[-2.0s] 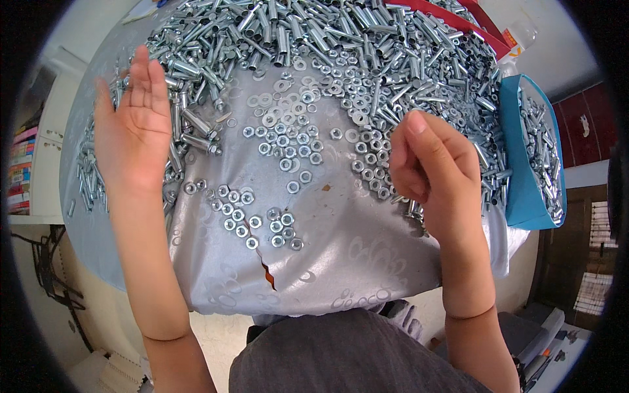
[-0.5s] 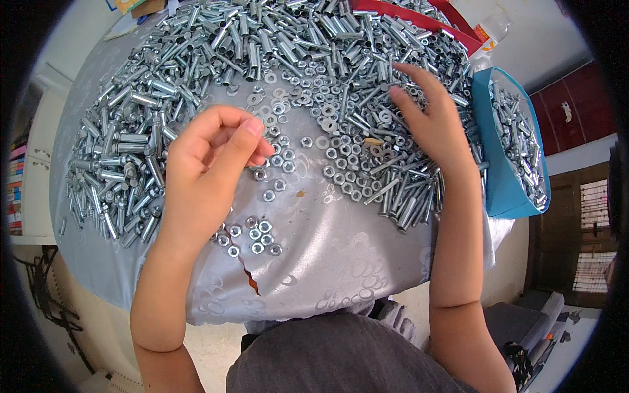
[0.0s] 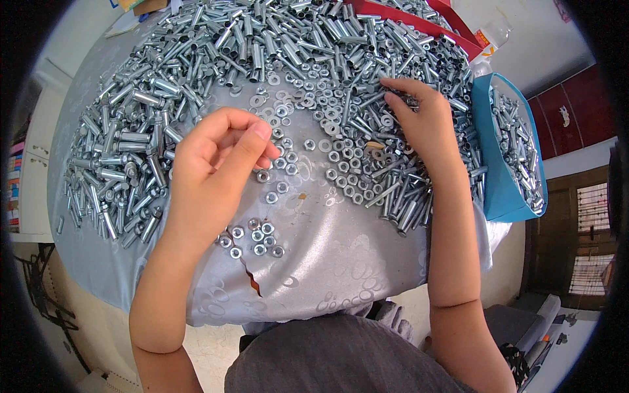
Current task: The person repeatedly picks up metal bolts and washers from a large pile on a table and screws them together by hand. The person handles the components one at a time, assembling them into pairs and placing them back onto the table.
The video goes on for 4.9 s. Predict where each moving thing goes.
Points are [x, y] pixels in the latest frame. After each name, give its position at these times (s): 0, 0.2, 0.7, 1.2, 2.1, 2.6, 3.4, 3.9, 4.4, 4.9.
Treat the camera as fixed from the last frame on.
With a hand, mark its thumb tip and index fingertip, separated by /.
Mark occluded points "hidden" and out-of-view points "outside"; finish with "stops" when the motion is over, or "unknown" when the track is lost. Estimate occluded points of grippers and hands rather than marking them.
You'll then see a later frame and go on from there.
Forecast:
threaded steel bolt: hidden hidden hidden hidden [313, 140] [316, 170] [307, 161] [302, 152] [293, 136] [346, 151]
shiny metal sleeve: hidden hidden hidden hidden [386, 157] [366, 175] [357, 154] [356, 147] [327, 136] [323, 159]
left hand: [263, 128]/[268, 131] [264, 128]/[269, 131] [270, 136]/[273, 137] [272, 136]/[277, 140] [278, 145]/[288, 160] [282, 158]/[280, 165] [274, 146]/[279, 162] [268, 138]/[275, 157] [269, 137]/[273, 144] [302, 172]/[303, 166]
right hand: [393, 97]/[389, 83] [395, 97]/[392, 87] [391, 95]/[398, 90] [373, 106]/[370, 100] [362, 157]/[345, 121] [404, 96]/[322, 133] [369, 119]/[368, 101] [374, 120]/[371, 103] [350, 140]/[353, 111] [330, 169]/[331, 140]

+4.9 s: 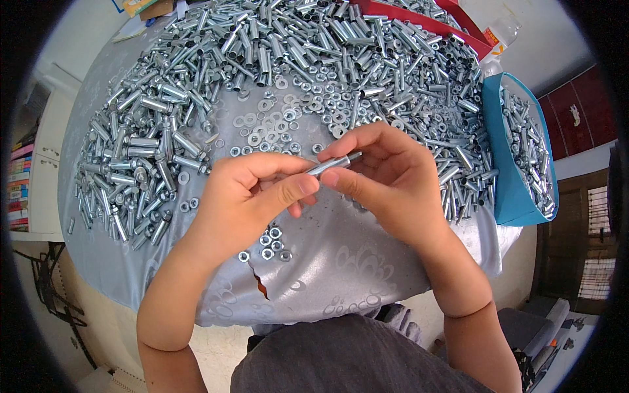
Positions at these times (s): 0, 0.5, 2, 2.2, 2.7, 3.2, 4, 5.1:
threaded steel bolt: [353, 156] hidden [281, 118] [291, 129] [292, 129] [294, 128] [291, 129] [325, 169]
shiny metal sleeve: [329, 165] [312, 166] [252, 129] [261, 135] [263, 135] [266, 135] [265, 135] [298, 166]
left hand: [308, 178]/[311, 171] [286, 160]/[288, 187] [219, 116]/[227, 157] [229, 122]/[236, 164] [234, 124]/[239, 164] [238, 124]/[245, 163] [236, 125]/[244, 163] [274, 142]/[268, 185]
right hand: [336, 175]/[338, 145] [341, 168]/[340, 153] [352, 175]/[354, 164] [350, 177]/[352, 164] [348, 176]/[352, 166] [350, 175]/[355, 163] [369, 177]/[359, 163] [345, 171]/[351, 157]

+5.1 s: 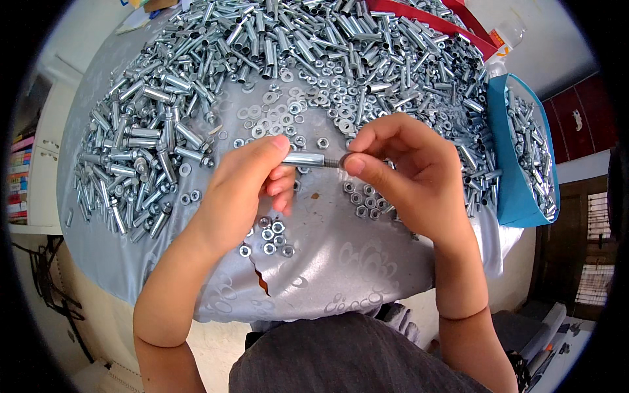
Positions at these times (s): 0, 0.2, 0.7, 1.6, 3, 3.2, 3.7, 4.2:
threaded steel bolt: [331, 163] [336, 163] [331, 157] [322, 147] [343, 182] [343, 170] [342, 168] [342, 156]
shiny metal sleeve: [304, 159] [308, 163] [308, 162] [286, 146] [311, 177] [309, 168] [307, 163] [307, 154]
flat metal washer: [345, 162] [346, 165] [331, 164] [309, 146] [334, 180] [332, 169] [330, 166] [330, 155]
thin spring washer: hidden hidden hidden hidden [350, 183] [345, 175] [334, 168] [333, 156]
left hand: [280, 134]/[272, 177] [281, 135]/[273, 181] [283, 134]/[275, 180] [262, 122]/[258, 169] [289, 140]/[272, 191] [287, 136]/[271, 187] [284, 136]/[271, 184] [282, 130]/[267, 180]
right hand: [352, 165]/[359, 152] [353, 165]/[359, 152] [341, 180]/[344, 158] [386, 173]/[384, 157] [358, 183]/[355, 166] [356, 173]/[356, 158] [350, 186]/[353, 154] [352, 191]/[361, 179]

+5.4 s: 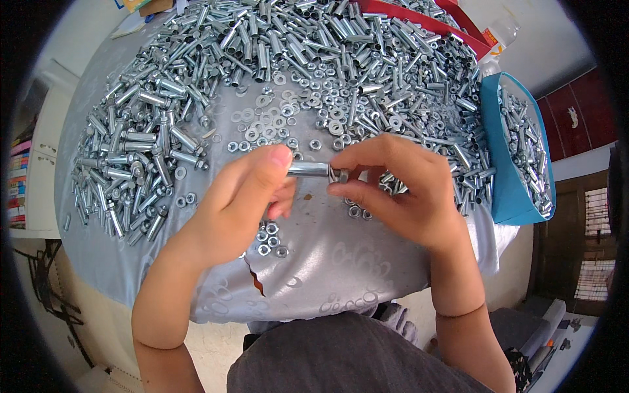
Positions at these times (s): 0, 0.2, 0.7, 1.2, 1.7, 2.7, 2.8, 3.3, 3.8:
shiny metal sleeve: [309, 170] [312, 176] [317, 180] [317, 183] [317, 180] [319, 190] [316, 191] [130, 83] hidden
flat metal washer: [330, 173] [335, 178] [340, 182] [340, 185] [340, 181] hidden hidden hidden hidden
steel hex nut: [341, 176] [346, 181] [350, 183] [348, 185] [347, 181] [349, 189] hidden hidden hidden
left hand: [282, 149]/[280, 195] [287, 155]/[282, 198] [290, 158]/[287, 199] [288, 161]/[286, 202] [292, 160]/[289, 204] [297, 177]/[286, 203] [299, 185]/[287, 201] [109, 98]/[155, 100] [270, 139]/[266, 133]
right hand: [341, 190]/[350, 165] [344, 197]/[355, 170] [339, 211]/[351, 181] [334, 216]/[345, 165] [335, 210]/[347, 183] [327, 207]/[346, 214] [331, 193]/[346, 227] [419, 100]/[370, 179] [439, 94]/[430, 130]

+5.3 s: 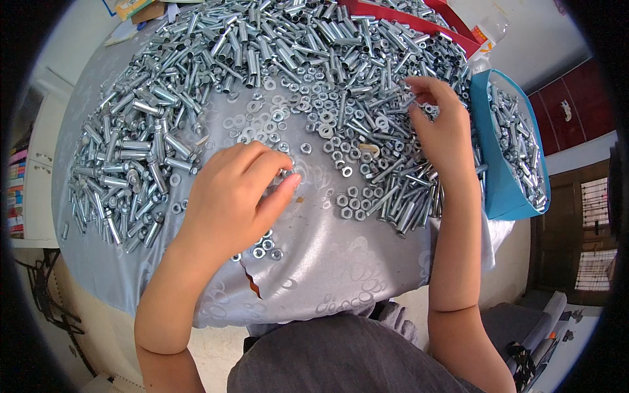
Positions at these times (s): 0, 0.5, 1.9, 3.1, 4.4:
shiny metal sleeve: hidden hidden [294, 158] [295, 170] [295, 192]
left hand: [291, 180]/[282, 172] [287, 179]/[283, 172] [296, 171]/[293, 152] [301, 182]/[298, 161] [310, 204]/[284, 197]
right hand: [420, 108]/[414, 84] [397, 103]/[393, 99] [341, 179]/[339, 93] [340, 178]/[327, 107] [325, 169]/[323, 169]

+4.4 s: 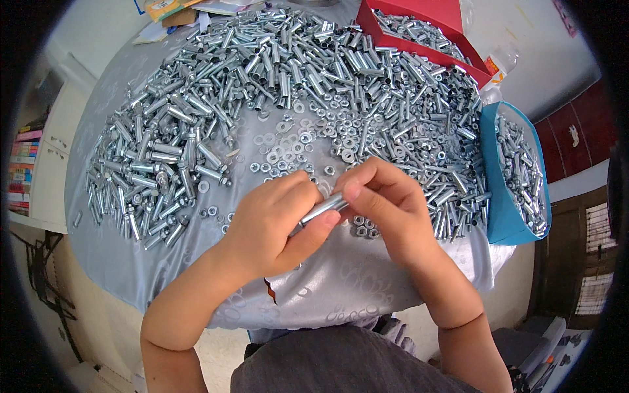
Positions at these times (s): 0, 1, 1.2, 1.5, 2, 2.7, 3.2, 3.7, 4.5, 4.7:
shiny metal sleeve: [322, 208] [270, 136] [273, 140] [278, 141] [298, 157] [332, 205] [335, 206] [333, 201] [317, 194] [294, 202]
threaded steel bolt: hidden [286, 123] [288, 127] [292, 130] [313, 149] [350, 201] [356, 202] [351, 199] [342, 191] [313, 215]
small metal washer: hidden hidden hidden hidden hidden hidden hidden [358, 194] [332, 192] [303, 211]
left hand: [333, 220]/[311, 212] [245, 128]/[248, 183] [250, 131]/[253, 182] [256, 132]/[255, 183] [281, 145]/[275, 194] [314, 191]/[297, 237] [315, 191]/[298, 235] [315, 189]/[299, 232] [299, 168]/[294, 222] [290, 155]/[282, 214]
right hand: [350, 191]/[348, 190] [340, 162]/[340, 124] [340, 165]/[335, 134] [342, 164]/[335, 146] [345, 177]/[345, 162] [352, 187]/[354, 173] [369, 185]/[364, 177] [358, 191]/[356, 184] [340, 207]/[336, 177] [333, 248]/[318, 196]

